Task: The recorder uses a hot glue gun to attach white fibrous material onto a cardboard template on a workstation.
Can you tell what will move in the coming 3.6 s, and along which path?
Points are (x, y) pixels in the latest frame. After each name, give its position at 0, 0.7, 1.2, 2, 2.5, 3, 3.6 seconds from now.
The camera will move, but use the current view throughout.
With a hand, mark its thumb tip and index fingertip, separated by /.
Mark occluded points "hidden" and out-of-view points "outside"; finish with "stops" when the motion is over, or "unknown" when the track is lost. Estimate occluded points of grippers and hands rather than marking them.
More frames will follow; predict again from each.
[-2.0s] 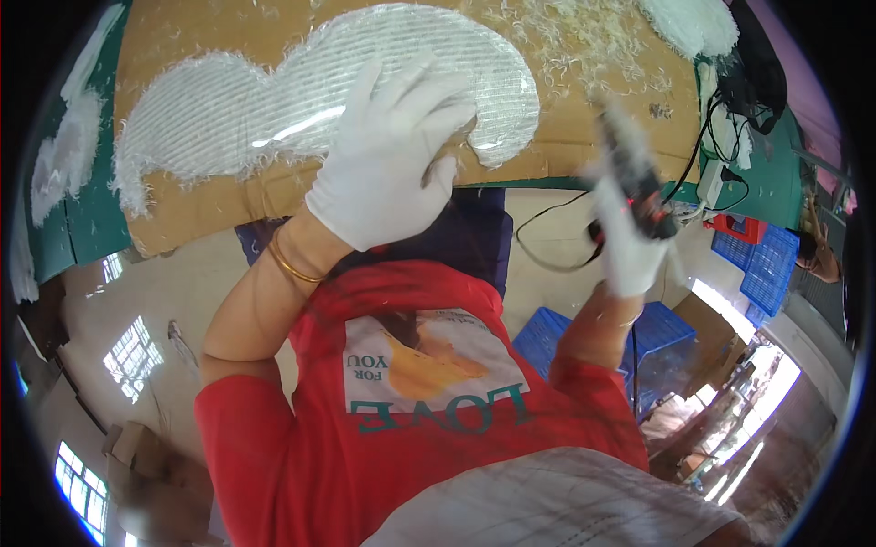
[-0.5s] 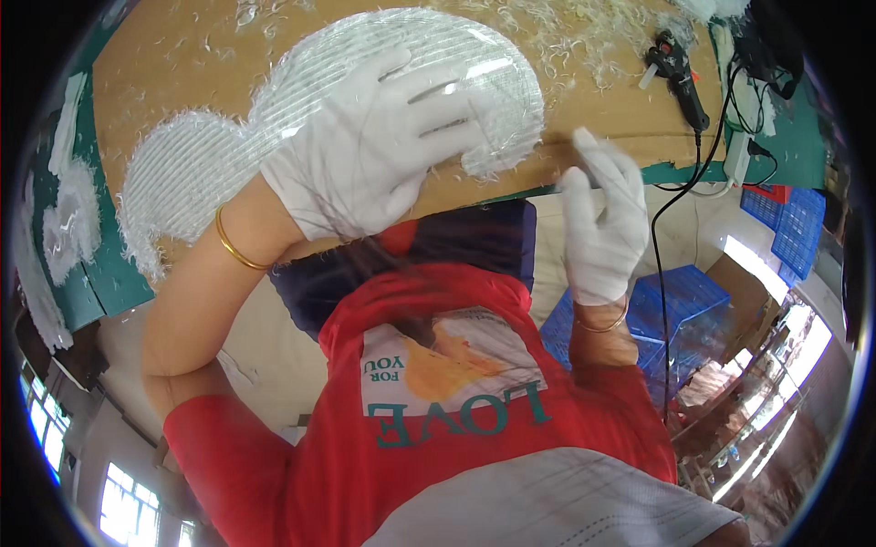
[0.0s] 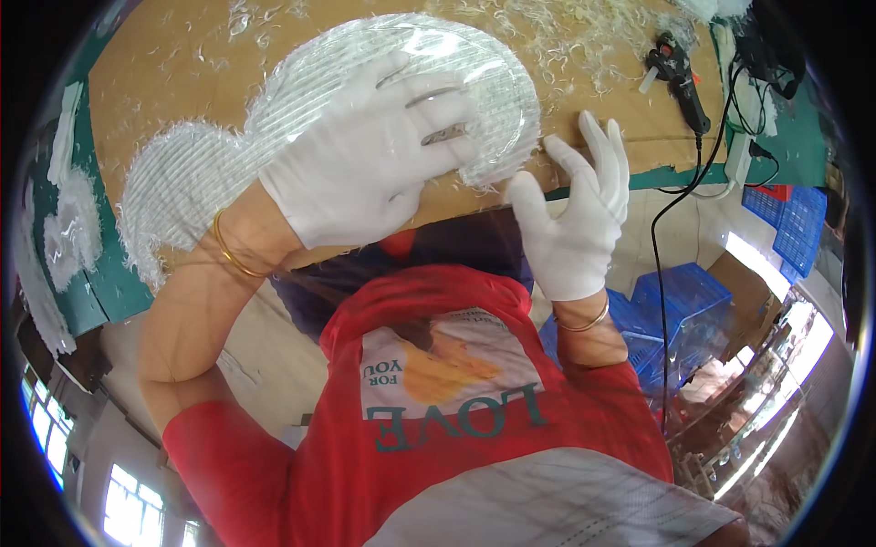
left hand: (404, 172)/(460, 145) (407, 172)/(471, 141) (410, 172)/(463, 139) (407, 171)/(456, 145) (413, 172)/(454, 154) (425, 170)/(462, 152) (427, 170)/(472, 148)
right hand: (523, 172)/(553, 142) (522, 160)/(537, 154) (478, 189)/(478, 168) (552, 146)/(551, 75) (511, 102)/(520, 25) (495, 67)/outside (484, 13)/outside

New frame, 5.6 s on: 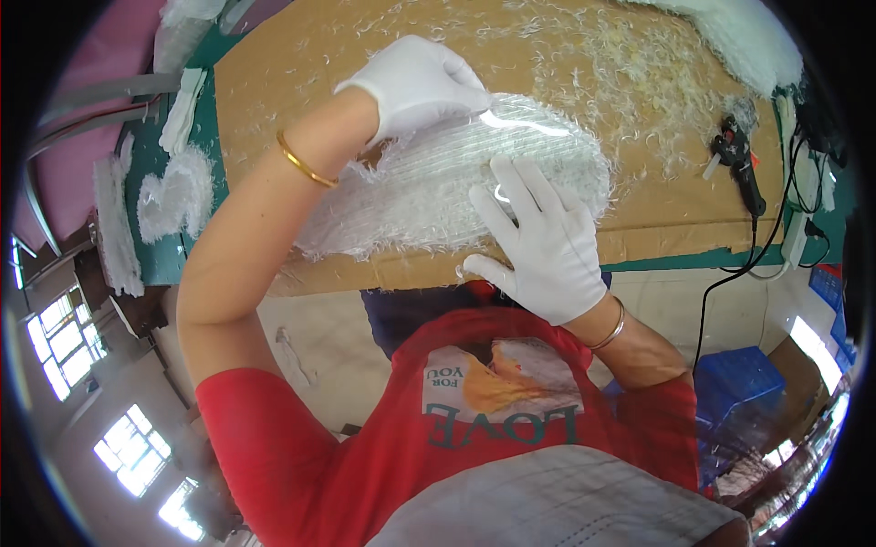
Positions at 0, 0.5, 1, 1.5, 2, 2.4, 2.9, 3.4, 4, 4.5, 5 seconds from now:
left hand: (489, 108)/(468, 103) (493, 125)/(492, 75) (491, 146)/(511, 120) (511, 107)/(488, 64) (530, 104)/(497, 104) (526, 90)/(494, 94) (521, 105)/(510, 94) (488, 134)/(523, 123) (495, 106)/(517, 79) (522, 117)/(500, 118) (538, 126)/(514, 120)

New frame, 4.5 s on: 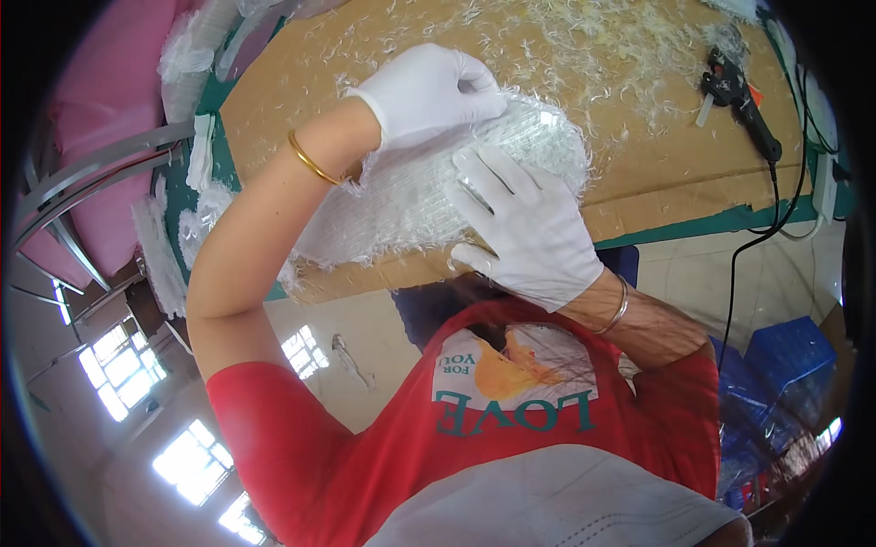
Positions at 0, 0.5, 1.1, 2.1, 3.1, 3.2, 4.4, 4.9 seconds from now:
left hand: (493, 103)/(476, 108) (510, 108)/(489, 108) (476, 288)/(470, 264) (361, 312)/(356, 310) (426, 251)/(440, 214) (432, 248)/(445, 207) (274, 296)/(256, 265) (332, 362)/(313, 347)
right hand: (462, 252)/(458, 188) (467, 252)/(454, 185) (565, 342)/(491, 254) (399, 370)/(362, 320) (491, 133)/(423, 88) (492, 135)/(426, 93) (510, 204)/(474, 144) (574, 168)/(586, 94)

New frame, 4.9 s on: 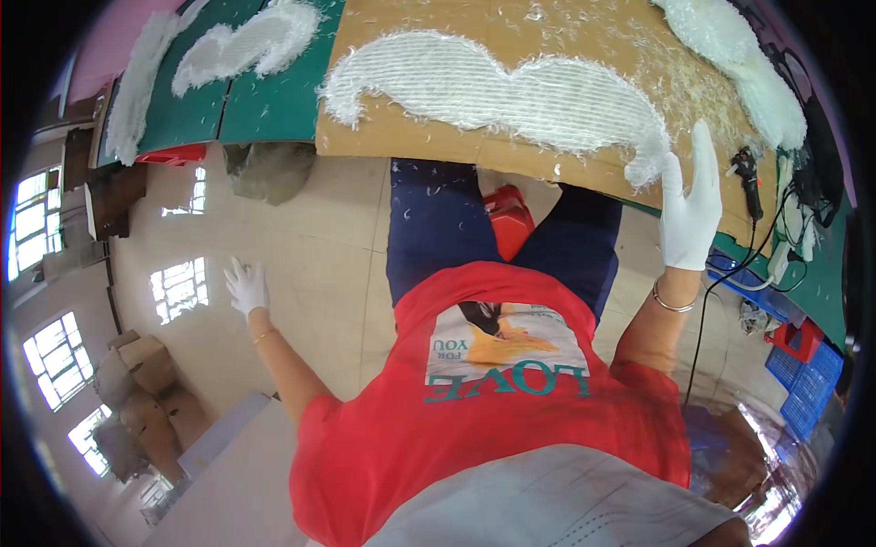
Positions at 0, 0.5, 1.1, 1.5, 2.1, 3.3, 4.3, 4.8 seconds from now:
black hot glue gun: (747, 178) (747, 178) (747, 178) (747, 178) (747, 178) hidden (749, 186) (777, 181)
white furry mustache with clear plastic backing: (506, 98) (506, 98) (506, 98) (523, 101) (489, 9) (506, 85) (564, 86) (564, 86)
left hand: (255, 269)/(244, 241) (382, 103)/(353, 62) (370, 55)/(361, 32) (515, 94)/(509, 65) outside (449, 93)/(443, 60) (423, 18)/outside (569, 41)/(554, 15)
right hand: (671, 154)/(695, 123) (635, 158)/(658, 118) (493, 51)/(504, 3) (542, 191)/(550, 151) (638, 74)/(564, 34) (481, 40)/(477, 35) (750, 209)/(759, 204) (762, 193)/(771, 193)

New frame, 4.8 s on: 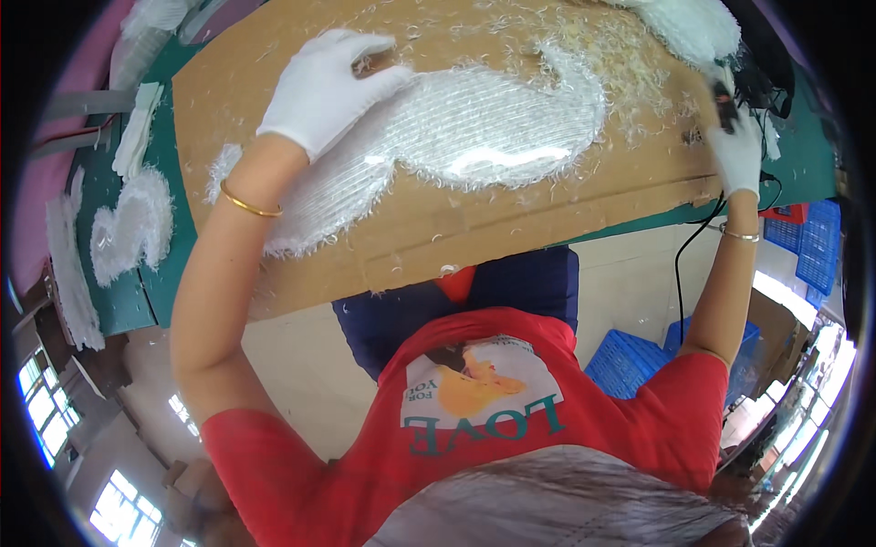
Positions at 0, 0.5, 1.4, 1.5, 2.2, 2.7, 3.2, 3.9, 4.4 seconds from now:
black hot glue gun: (724, 107) (664, 108) (645, 94) (629, 95) (593, 91) (577, 94) (509, 121) (516, 105) (531, 106)
left hand: (399, 74)/(373, 43) (443, 90)/(437, 75) (455, 74)/(446, 67) (447, 65)/(433, 63) (447, 102)/(446, 83) (452, 186)/(449, 139) (432, 172)/(411, 129) (431, 176)/(409, 122) (427, 173)/(407, 121)
right hand: (707, 115)/(717, 106) (629, 110)/(611, 104) (613, 114)/(606, 111) (596, 123)/(590, 114) (583, 102)/(543, 92) (559, 119)/(546, 88) (489, 165)/(514, 146) (507, 145)/(510, 133) (518, 145)/(523, 131)

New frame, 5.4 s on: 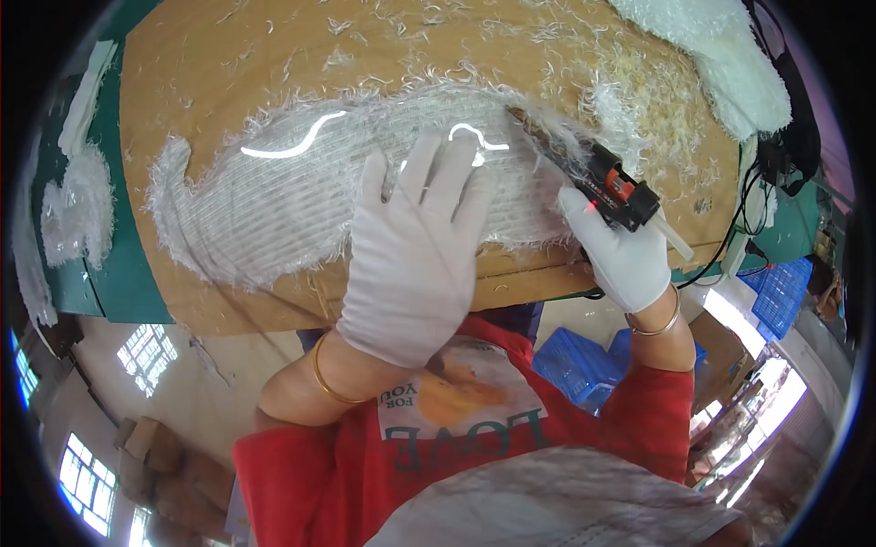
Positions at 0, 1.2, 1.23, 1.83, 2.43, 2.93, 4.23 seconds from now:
black hot glue gun: (593, 172) (635, 225) (635, 225) (647, 223) (615, 199) (747, 213) (721, 204)
left hand: (457, 232)/(481, 180) (477, 221)/(495, 166) (477, 220)/(495, 164) (481, 220)/(494, 167) (477, 217)/(497, 165) (508, 187)/(544, 92) (576, 121)/(543, 109)
right hand: (563, 211)/(567, 194) (595, 242)/(603, 223) (595, 241)/(603, 223) (609, 244)/(614, 225) (577, 221)/(589, 210) (709, 216)/(718, 199) (513, 241)/(524, 181)

